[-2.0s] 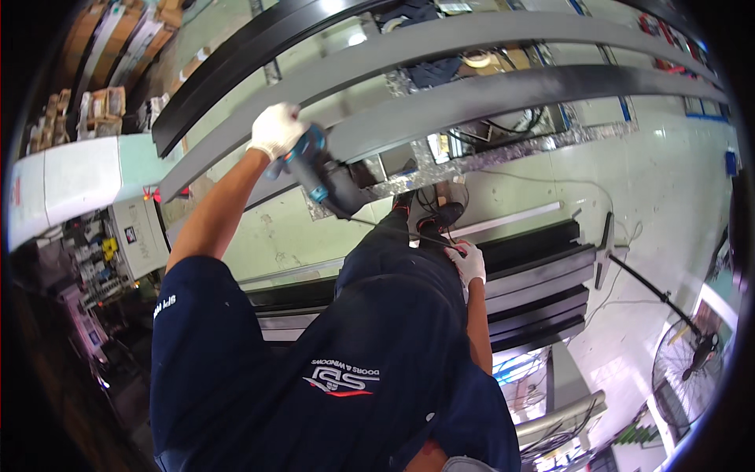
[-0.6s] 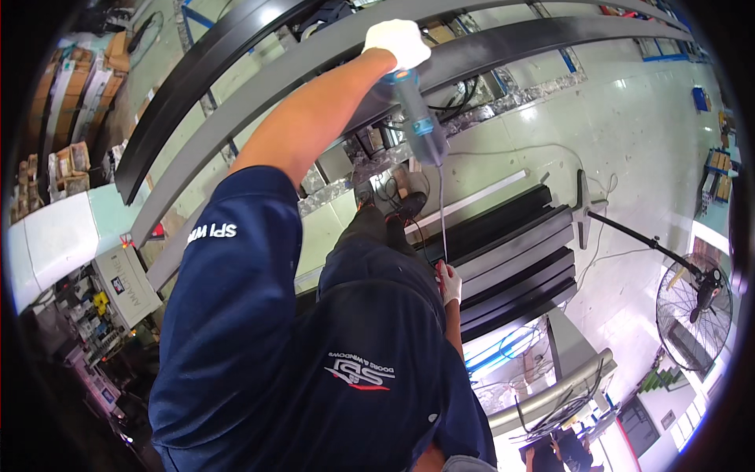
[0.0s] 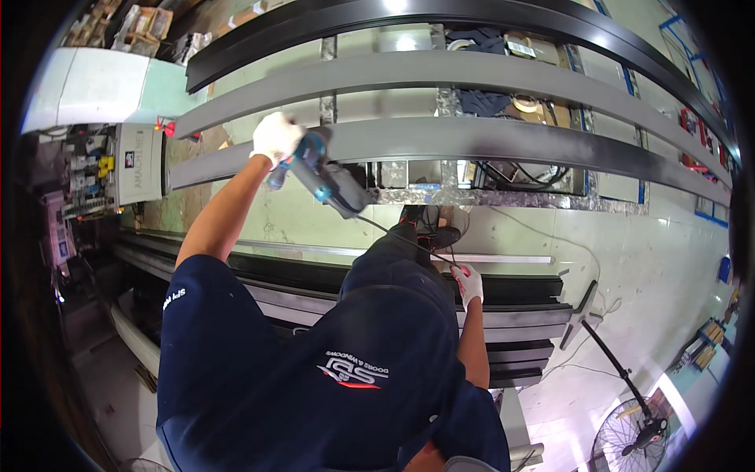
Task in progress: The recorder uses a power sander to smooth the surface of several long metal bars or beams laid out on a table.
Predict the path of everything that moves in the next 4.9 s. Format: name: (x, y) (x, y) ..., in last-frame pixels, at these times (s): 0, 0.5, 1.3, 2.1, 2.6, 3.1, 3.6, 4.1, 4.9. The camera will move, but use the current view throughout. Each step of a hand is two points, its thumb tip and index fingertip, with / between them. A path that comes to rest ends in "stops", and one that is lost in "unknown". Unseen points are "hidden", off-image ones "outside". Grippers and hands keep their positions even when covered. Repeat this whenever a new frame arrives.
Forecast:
teal and black corded power sander: (319, 175) (303, 164) (480, 174) (374, 152) (524, 148) (635, 183) (626, 176) (615, 175) (598, 172)
left hand: (303, 129)/(297, 131) (297, 113)/(288, 119) (522, 123)/(515, 120) (401, 116)/(384, 118) (562, 119)/(544, 116) (655, 159)/(643, 157) (637, 122)/(625, 120) (470, 88)/(458, 83) (494, 263)/(489, 262)
right hand: (454, 266)/(453, 267) (437, 266)/(438, 267) (450, 284)/(451, 285) (359, 173)/(382, 145) (513, 157)/(540, 143) (631, 187)/(642, 178) (614, 162)/(625, 136) (479, 142)/(479, 107) (589, 132)/(593, 107)

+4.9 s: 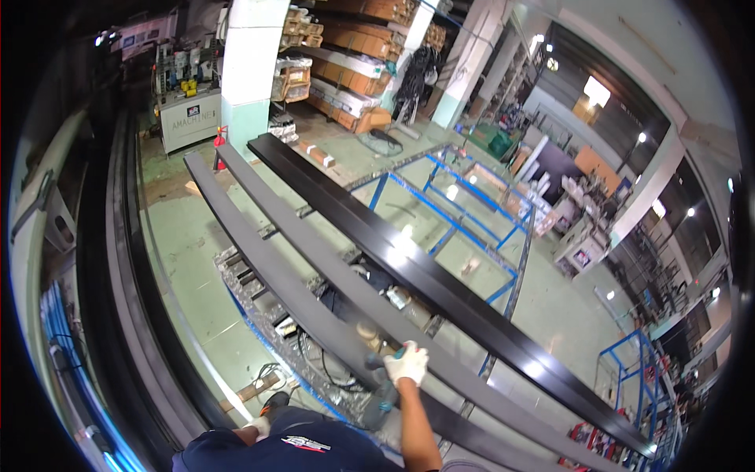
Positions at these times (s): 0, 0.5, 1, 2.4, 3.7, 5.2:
teal and black corded power sander: (383, 392) (471, 436) (432, 420) (437, 408) (320, 333) (468, 439)
left hand: (262, 412)/(261, 412) (276, 438)/(269, 439) (280, 427)/(275, 425) (419, 420)/(413, 415) (303, 351)/(297, 361) (449, 453)/(436, 453)
right hand: (392, 357)/(411, 345) (498, 406)/(512, 404) (455, 387)/(467, 387) (470, 393)/(468, 400) (343, 291)/(345, 295) (502, 415)/(499, 423)

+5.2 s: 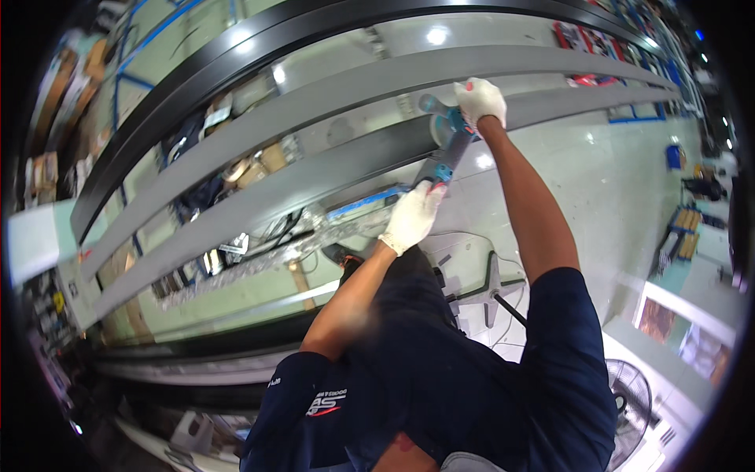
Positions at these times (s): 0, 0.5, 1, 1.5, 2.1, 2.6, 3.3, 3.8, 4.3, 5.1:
teal and black corded power sander: (448, 146) (298, 198) (221, 242) (385, 161) (469, 135) (295, 200) (215, 226) (367, 163) (489, 135) (238, 232)
left hand: (441, 188)/(432, 194) (309, 249)/(317, 254) (246, 274)/(261, 276) (400, 212)/(395, 217) (468, 180)/(456, 184) (304, 248)/(311, 254) (234, 273)/(216, 261) (379, 225)/(357, 198) (476, 181)/(473, 152) (253, 281)/(235, 267)
right hand: (456, 83)/(466, 92) (265, 143)/(284, 139) (180, 213)/(192, 204) (369, 100)/(388, 103) (480, 80)/(493, 94) (268, 138)/(287, 135) (185, 192)/(197, 177) (350, 104)/(367, 102) (495, 79)/(504, 90) (202, 190)/(214, 185)

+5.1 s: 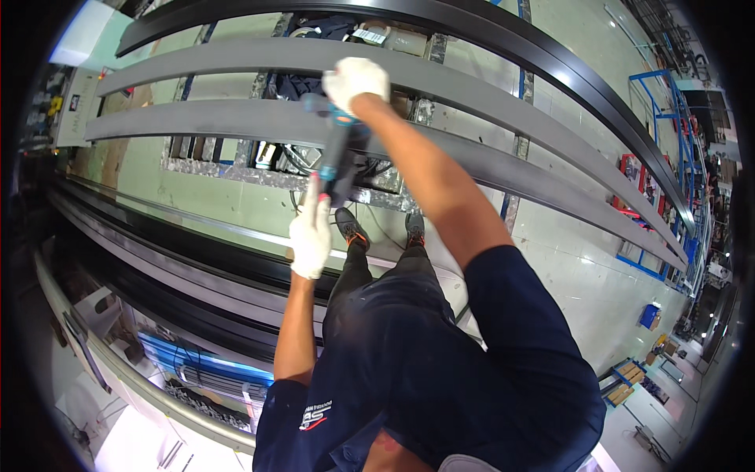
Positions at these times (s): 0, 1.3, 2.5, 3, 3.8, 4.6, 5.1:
teal and black corded power sander: (340, 144) (528, 181) (421, 142) (554, 195) (347, 133) (412, 127) (554, 185)
left hand: (323, 199)/(312, 173) (500, 220)/(504, 196) (392, 195)/(387, 167) (532, 218)/(535, 197) (306, 167)/(303, 149) (380, 132)/(375, 113) (541, 189)/(536, 171)
right hand: (331, 81)/(341, 86) (548, 139)/(549, 151) (417, 77)/(433, 94) (578, 155)/(574, 169) (361, 82)/(377, 88) (448, 92)/(450, 101) (579, 163)/(575, 167)

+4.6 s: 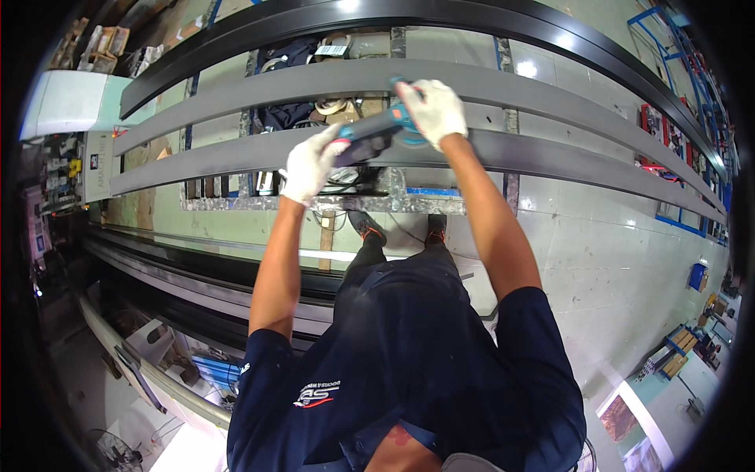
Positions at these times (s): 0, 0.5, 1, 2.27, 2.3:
teal and black corded power sander: (377, 131) (551, 154) (443, 134) (436, 137) (453, 138)
left hand: (347, 144)/(342, 126) (530, 162)/(525, 144) (409, 151)/(407, 136) (393, 151)/(386, 136) (415, 152)/(408, 136)
right hand: (401, 87)/(413, 94) (576, 124)/(574, 129) (472, 92)/(480, 96) (457, 92)/(466, 100) (479, 96)/(486, 105)

